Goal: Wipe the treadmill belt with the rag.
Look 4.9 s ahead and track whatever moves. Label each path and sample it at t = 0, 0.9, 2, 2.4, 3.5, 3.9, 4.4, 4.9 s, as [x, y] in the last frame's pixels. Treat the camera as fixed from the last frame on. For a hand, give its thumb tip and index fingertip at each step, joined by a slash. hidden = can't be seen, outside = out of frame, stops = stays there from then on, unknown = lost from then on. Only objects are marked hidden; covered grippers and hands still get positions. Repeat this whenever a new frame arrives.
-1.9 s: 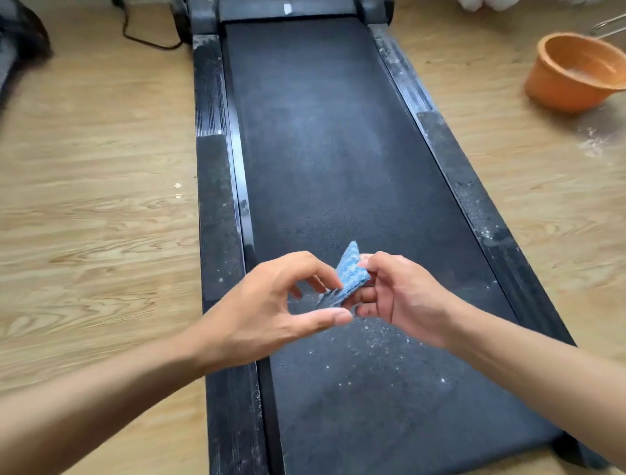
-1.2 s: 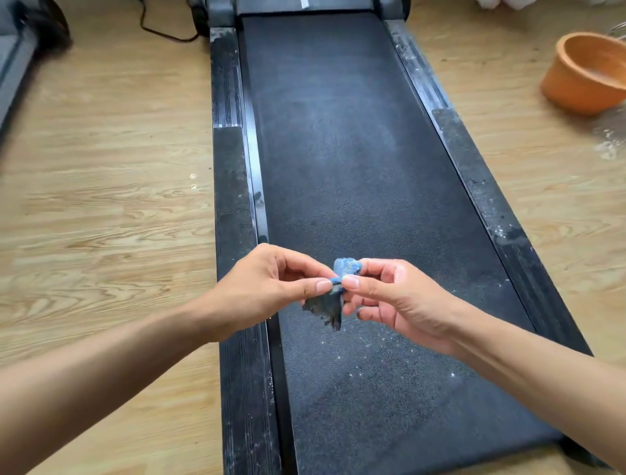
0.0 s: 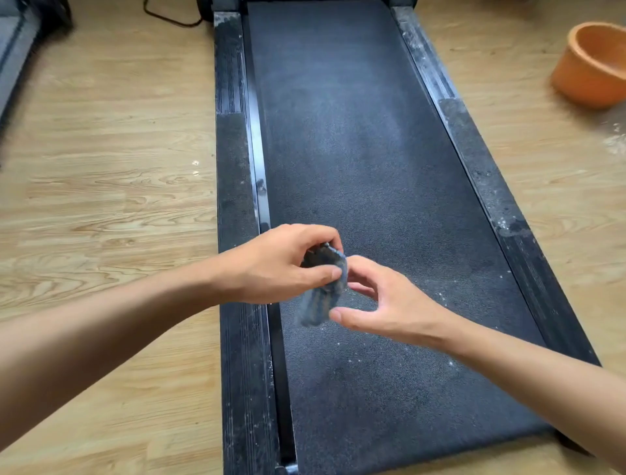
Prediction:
blue and gray striped rag: [324, 282] [333, 294] [348, 268] [332, 270] [298, 277] [310, 345] [316, 325] [292, 254]
left hand: [337, 270]/[332, 267] [311, 228]/[304, 259] [330, 266]/[325, 258] [317, 252]/[313, 249] [254, 213]/[257, 192] stops
right hand: [332, 314]/[328, 288] [342, 286]/[318, 273] [377, 276]/[370, 263] [346, 262]/[352, 234] [278, 298]/[291, 262] [303, 354]/[304, 318] [312, 328]/[332, 323] [271, 268]/[282, 235]

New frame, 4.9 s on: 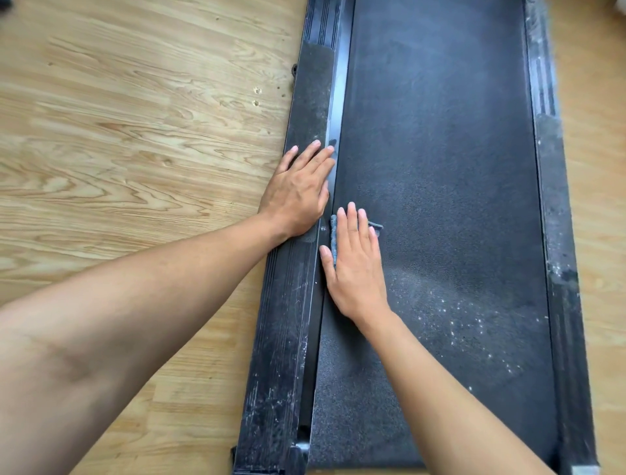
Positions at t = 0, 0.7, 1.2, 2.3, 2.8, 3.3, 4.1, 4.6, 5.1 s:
blue and gray striped rag: [352, 238] [358, 241] [346, 337] [383, 240] [402, 227] [407, 349] [435, 262] [453, 346] [477, 372]
left hand: [322, 179]/[328, 159] [321, 174]/[329, 155] [324, 175]/[330, 157] [335, 188]/[338, 166] [353, 207]/[338, 166] [352, 206]/[338, 165] [353, 204]/[352, 172] [352, 205]/[352, 173] [348, 205]/[351, 174]
right hand: [326, 245]/[344, 213] [334, 248]/[357, 219] [313, 347]/[338, 307] [356, 249]/[379, 219] [372, 227]/[400, 204] [367, 349]/[399, 315] [397, 258]/[434, 235] [414, 345]/[445, 314] [447, 397]/[462, 345]

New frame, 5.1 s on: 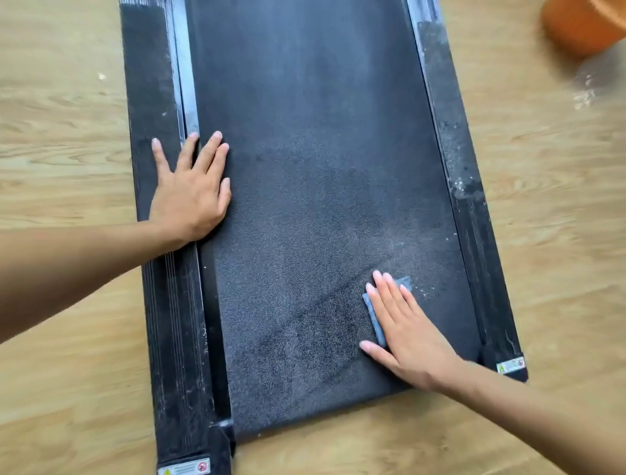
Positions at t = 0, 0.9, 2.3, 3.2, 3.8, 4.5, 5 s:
blue and gray striped rag: [387, 307] [409, 280] [437, 249] [457, 335] [451, 308] [436, 380] [416, 171]
left hand: [223, 178]/[217, 144] [241, 187]/[218, 149] stops
right hand: [362, 338]/[373, 285] [368, 291]/[398, 252] [398, 267]/[427, 228] [416, 361]/[441, 313] [405, 335]/[435, 287] [448, 384]/[443, 373] [412, 207]/[414, 194]

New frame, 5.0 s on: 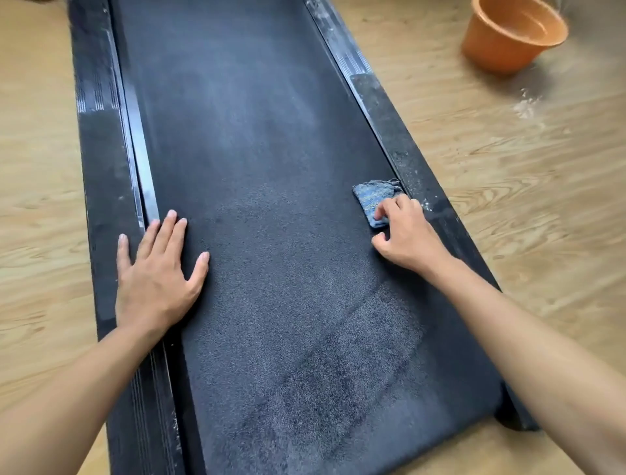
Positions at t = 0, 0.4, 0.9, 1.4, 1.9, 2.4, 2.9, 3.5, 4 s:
blue and gray striped rag: [377, 201] [370, 197] [371, 193] [238, 212] [326, 215] [311, 229] [297, 261] [278, 289] [365, 276]
left hand: [203, 252]/[177, 219] [168, 257]/[121, 230] [160, 276]/[126, 239] [128, 271]/[103, 236] [125, 274]/[108, 248] [129, 279]/[121, 251] [154, 275]/[126, 253] [137, 270]/[122, 251] [158, 279]/[147, 244]
right hand: [383, 237]/[381, 223] [353, 209]/[366, 183] [362, 199]/[372, 176] [189, 238]/[215, 190] [292, 241]/[310, 195] [261, 254]/[296, 207] [265, 304]/[276, 249] [227, 336]/[257, 276] [320, 311]/[346, 259]

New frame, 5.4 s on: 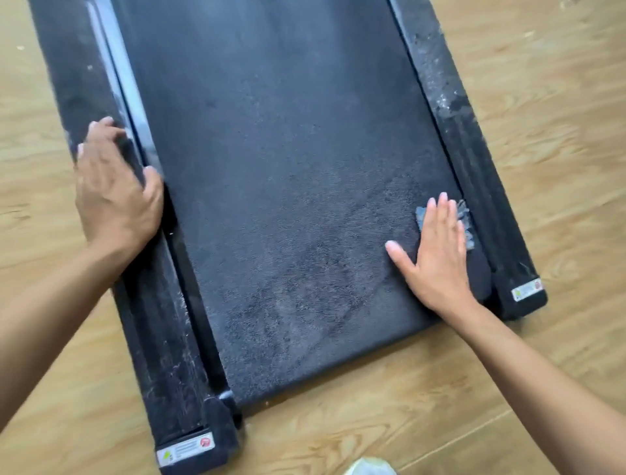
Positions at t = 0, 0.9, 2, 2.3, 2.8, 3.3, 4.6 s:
blue and gray striped rag: [445, 225] [453, 226] [466, 271] [251, 314] [464, 275] [307, 345] [249, 339]
left hand: [142, 166]/[116, 134] [170, 204]/[198, 180] [185, 207]/[199, 167] stops
right hand: [388, 243]/[430, 202] [419, 263]/[443, 212] [398, 267]/[450, 248] [177, 378]/[223, 299] [405, 293]/[444, 254] [227, 401]/[283, 330] [176, 424]/[217, 332]

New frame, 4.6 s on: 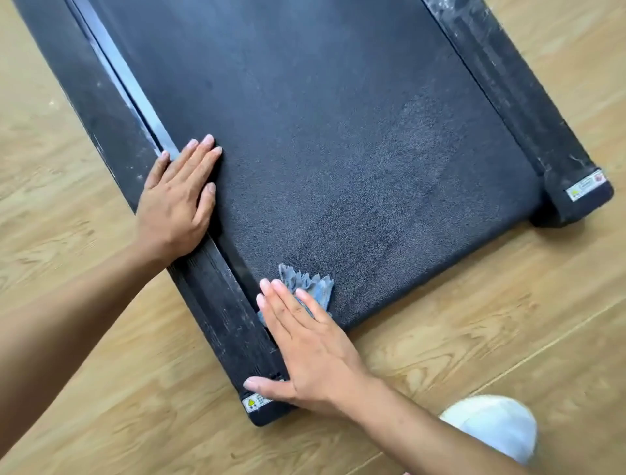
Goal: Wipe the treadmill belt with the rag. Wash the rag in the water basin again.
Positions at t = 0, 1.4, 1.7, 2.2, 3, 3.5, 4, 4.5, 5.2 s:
blue and gray striped rag: [298, 293] [334, 243] [494, 157] [433, 181] [519, 195] [395, 239] hidden hidden hidden
left hand: [210, 182]/[215, 146] [214, 185]/[217, 147] [214, 184]/[215, 145] [238, 187]/[217, 143] [224, 191]/[215, 157] [300, 276]/[245, 212] unknown
right hand: [253, 373]/[268, 292] [293, 286]/[308, 232] [429, 180]/[473, 137] [364, 218]/[411, 166] [480, 215]/[502, 180] [430, 253]/[392, 226] unknown

